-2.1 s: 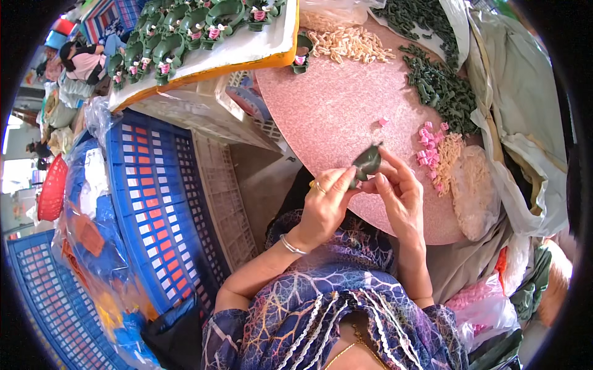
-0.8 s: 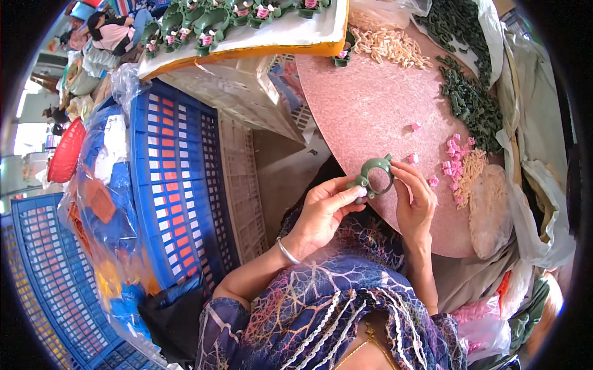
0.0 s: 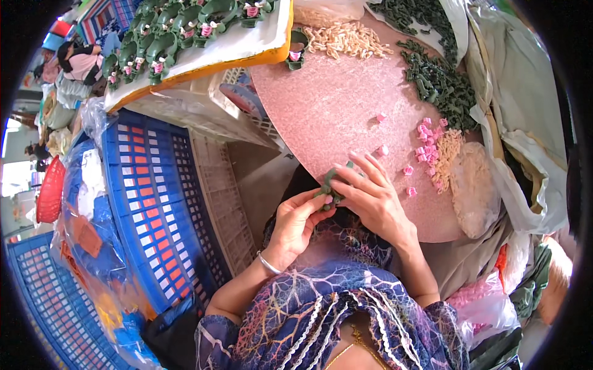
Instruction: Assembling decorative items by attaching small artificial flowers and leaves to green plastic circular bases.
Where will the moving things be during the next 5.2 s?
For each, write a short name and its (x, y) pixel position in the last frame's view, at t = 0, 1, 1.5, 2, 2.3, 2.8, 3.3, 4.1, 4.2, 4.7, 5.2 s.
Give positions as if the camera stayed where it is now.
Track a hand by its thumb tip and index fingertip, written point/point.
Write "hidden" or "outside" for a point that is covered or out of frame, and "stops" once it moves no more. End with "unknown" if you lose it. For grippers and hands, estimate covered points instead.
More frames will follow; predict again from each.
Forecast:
green ring-shaped plastic base with pink flower: (335, 183) (351, 170) (353, 165) (358, 161) (357, 162) (360, 158) (361, 158) (358, 153) stops
small dark green plastic leaf piece: hidden hidden hidden hidden (420, 121) (392, 169) (363, 179) hidden hidden hidden hidden
small dark green plastic leaf piece: hidden hidden hidden hidden hidden (379, 148) (379, 148) (379, 148) (380, 147) (393, 130) (352, 145)
left hand: (319, 196)/(325, 188) (340, 186)/(332, 168) (345, 182)/(335, 168) (349, 181)/(341, 166) (349, 183)/(342, 166) (351, 180)/(343, 159) (351, 184)/(344, 159) (349, 175)/(342, 154) stops
right hand: (348, 198)/(338, 177) (402, 130)/(398, 108) (406, 113)/(407, 106) (396, 110)/(404, 92) (415, 124)/(414, 109) (390, 172)/(384, 162) (369, 183)/(368, 176) (401, 146)/(403, 131) (387, 158)/(393, 143) (400, 123)/(395, 122) (363, 150)/(365, 140)

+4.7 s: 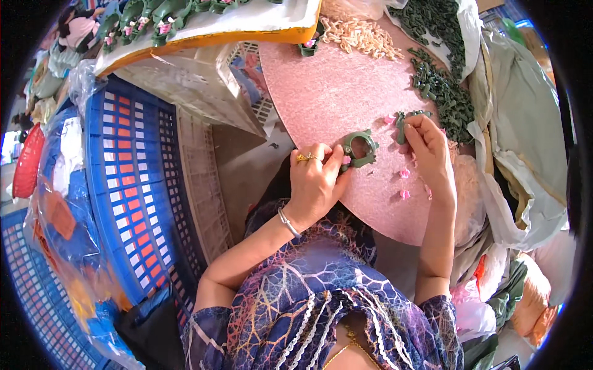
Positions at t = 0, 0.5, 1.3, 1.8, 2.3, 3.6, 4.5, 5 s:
green ring-shaped plastic base with pink flower: (358, 149) (356, 150) (360, 153) (361, 152) hidden outside outside outside
small dark green plastic leaf piece: (401, 132) (360, 141) hidden hidden hidden hidden hidden hidden
left hand: (344, 171)/(342, 149) (346, 171)/(343, 149) (350, 173)/(346, 150) (350, 175)/(346, 154) (346, 173)/(342, 154) (225, 12)/(246, 28) (361, 181)/(366, 164) (360, 179)/(365, 158)
right hand: (404, 126)/(398, 125) (364, 148)/(368, 138) (361, 146)/(367, 142) (358, 121)/(356, 94) (351, 108)/(348, 78) (406, 157)/(404, 151) (439, 138)/(442, 125) (417, 125)/(411, 109)

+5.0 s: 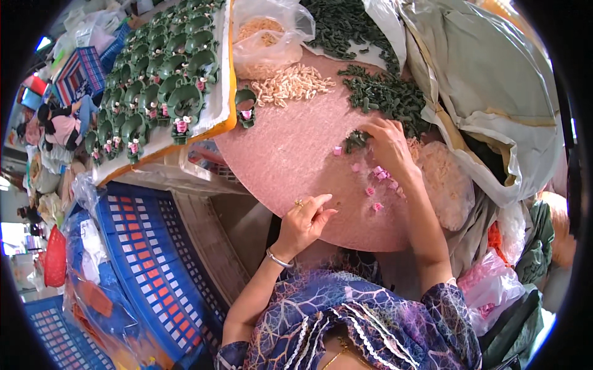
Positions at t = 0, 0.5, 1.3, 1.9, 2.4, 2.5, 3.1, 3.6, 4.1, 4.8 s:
green ring-shaped plastic base with pink flower: (246, 105) (246, 105) (308, 181) (327, 195) (321, 192) stops
left hand: (333, 212)/(329, 194) (333, 212)/(330, 194) (311, 212)/(309, 197) (319, 224)/(322, 216) (320, 223)/(319, 209) (322, 225)/(320, 209) (320, 215)/(307, 201) (322, 215)/(306, 200) (329, 214)/(306, 196) (323, 212)/(304, 196)
right hand: (372, 139)/(360, 128) (369, 154)/(360, 142) (342, 190)/(350, 159) (340, 195)/(338, 178) (368, 168)/(368, 161) (364, 171)/(363, 164) (366, 180)/(364, 171) (385, 159)/(386, 156) (358, 169)/(369, 158) (399, 160)/(398, 154)

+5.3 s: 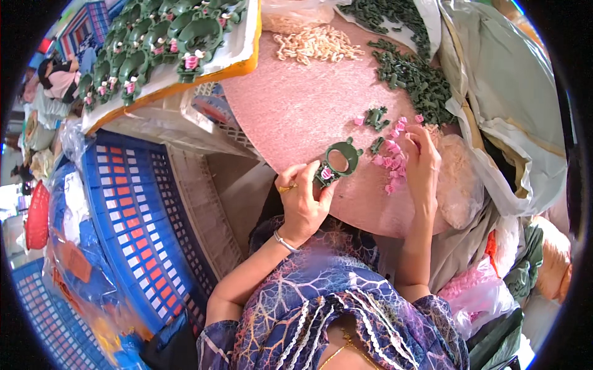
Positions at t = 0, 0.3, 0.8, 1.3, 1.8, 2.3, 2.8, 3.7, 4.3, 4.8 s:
green ring-shaped plastic base with pink flower: (338, 162) (341, 162) (349, 164) (350, 164) (353, 162) (339, 160) (339, 158) (338, 160) (341, 168) (341, 172)
tiny beige plastic piece: hidden (362, 164) (348, 178) hidden hidden hidden hidden hidden hidden hidden
left hand: (333, 183)/(319, 162) (331, 183)/(318, 162) (334, 185)/(328, 167) (330, 188)/(330, 174) (337, 190)/(335, 176) (328, 181)/(321, 162) (328, 180)/(321, 158) (335, 180)/(316, 152) (341, 187)/(319, 158) (339, 188)/(319, 159)
right hand: (410, 140)/(409, 131) (365, 169)/(372, 165) (361, 188)/(355, 183) (352, 185)/(347, 181) (349, 180)/(354, 173) (366, 85)/(364, 78) (352, 89)/(348, 83) (347, 165)/(343, 161) (352, 178)/(331, 153) (350, 180)/(327, 155)

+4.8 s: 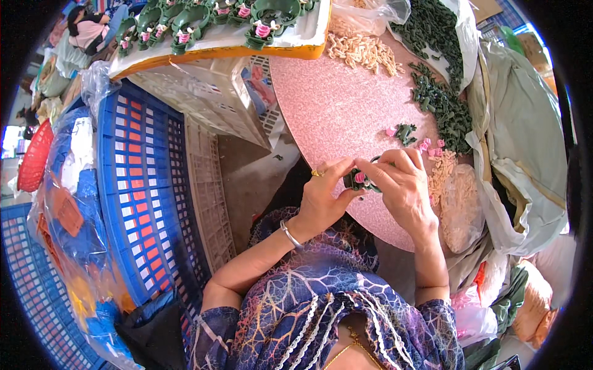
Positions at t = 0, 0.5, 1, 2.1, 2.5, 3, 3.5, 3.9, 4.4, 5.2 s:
green ring-shaped plastic base with pink flower: (368, 175) (371, 184) (375, 172) (340, 177) (341, 184) (342, 195) (343, 185) (352, 176) (356, 174) (361, 172)
left hand: (360, 190)/(350, 158) (365, 197)/(357, 158) (363, 188)/(360, 164) (321, 189)/(329, 183) (325, 194)/(330, 190) (326, 207)/(330, 203) (328, 196)/(314, 188) (342, 198)/(342, 178) (345, 194)/(346, 175) (352, 194)/(351, 174)
right hand: (376, 184)/(362, 156) (378, 188)/(363, 161) (377, 170)/(376, 149) (344, 184)/(354, 151) (348, 184)/(352, 165) (352, 196)/(354, 178) (352, 185)/(355, 170) (375, 166)/(373, 151) (412, 151)/(410, 142) (376, 193)/(385, 184)

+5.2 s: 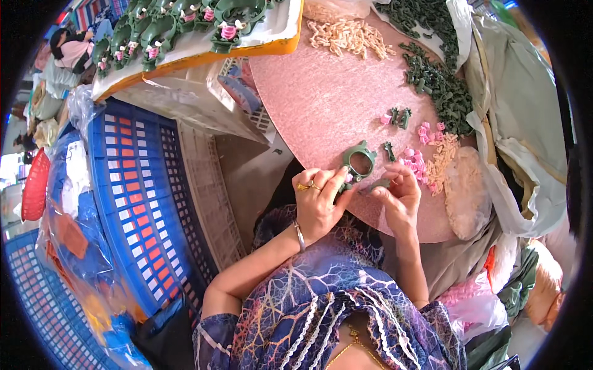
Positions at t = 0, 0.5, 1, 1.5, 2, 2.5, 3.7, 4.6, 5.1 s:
green ring-shaped plastic base with pink flower: (358, 165) (359, 165) (355, 164) (356, 164) (357, 163) (359, 163) hidden (351, 149) (275, 113)
small dark green plastic leaf piece: (389, 151) (389, 151) (389, 151) (387, 149) (394, 154) (368, 160) hidden hidden hidden
small dark green plastic leaf piece: (375, 186) (359, 186) hidden hidden hidden hidden hidden hidden hidden
left hand: (350, 187)/(346, 168) (348, 192)/(348, 170) (348, 192)/(346, 171) (346, 188)/(346, 167) (347, 187)/(346, 168) (352, 188)/(347, 165) (348, 183)/(342, 165) (326, 143)/(341, 144) (237, 132)/(264, 117)
right hand: (374, 185)/(384, 175) (372, 183)/(369, 176) (366, 179)/(366, 166) (388, 160)/(401, 147) (384, 158)/(384, 149) (361, 170)/(362, 161) (346, 138)/(338, 104) (373, 130)/(366, 126) (384, 130)/(373, 112)

